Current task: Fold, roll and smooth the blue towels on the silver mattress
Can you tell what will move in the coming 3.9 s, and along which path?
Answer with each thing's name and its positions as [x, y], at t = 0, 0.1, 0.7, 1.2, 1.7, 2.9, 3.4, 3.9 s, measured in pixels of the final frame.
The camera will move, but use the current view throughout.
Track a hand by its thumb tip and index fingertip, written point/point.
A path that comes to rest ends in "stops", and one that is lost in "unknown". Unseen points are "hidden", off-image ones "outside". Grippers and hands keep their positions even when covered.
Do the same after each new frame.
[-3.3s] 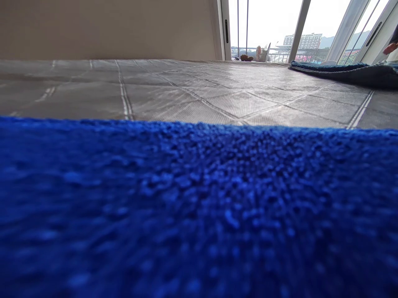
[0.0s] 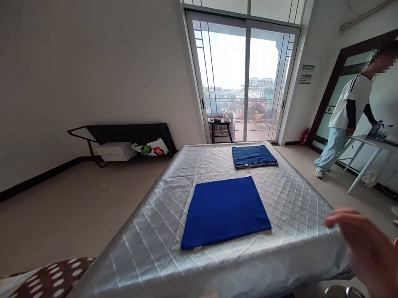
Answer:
royal blue towel: [225, 210] [225, 210] [226, 208] [227, 211] [243, 210] [252, 153] [252, 155] [251, 172]
stack of dark blue towels: [254, 156] [254, 156] [254, 156] [254, 156] [254, 156] hidden hidden [253, 177]

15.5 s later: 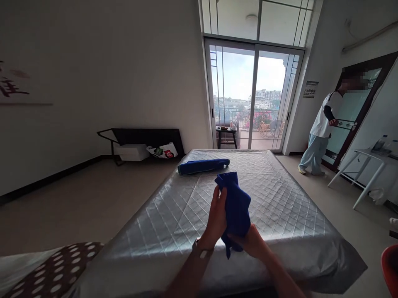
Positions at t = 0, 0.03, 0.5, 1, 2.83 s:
royal blue towel: [235, 211] [236, 210] [243, 222] [243, 222] [235, 224]
left hand: [225, 190]/[225, 181] [226, 189]/[226, 181] [235, 231]/[237, 225] [243, 248]/[240, 228] [217, 226]/[220, 232]

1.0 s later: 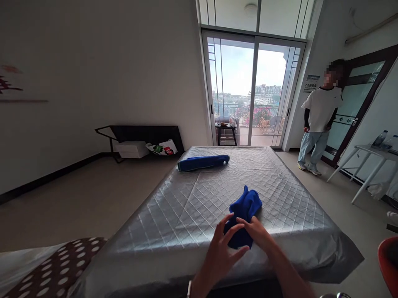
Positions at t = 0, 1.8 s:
royal blue towel: [243, 217] [235, 218]
left hand: [243, 241]/[240, 223] [218, 221]/[220, 226]
right hand: [236, 217]/[239, 220] [248, 234]/[246, 231]

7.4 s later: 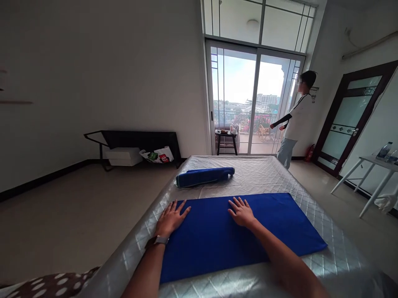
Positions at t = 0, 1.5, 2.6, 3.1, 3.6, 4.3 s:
right hand: [228, 208]/[228, 200] [242, 205]/[242, 197] [229, 212]/[230, 201] [280, 198]/[283, 192] [253, 201]/[254, 193] [289, 210]/[293, 201]

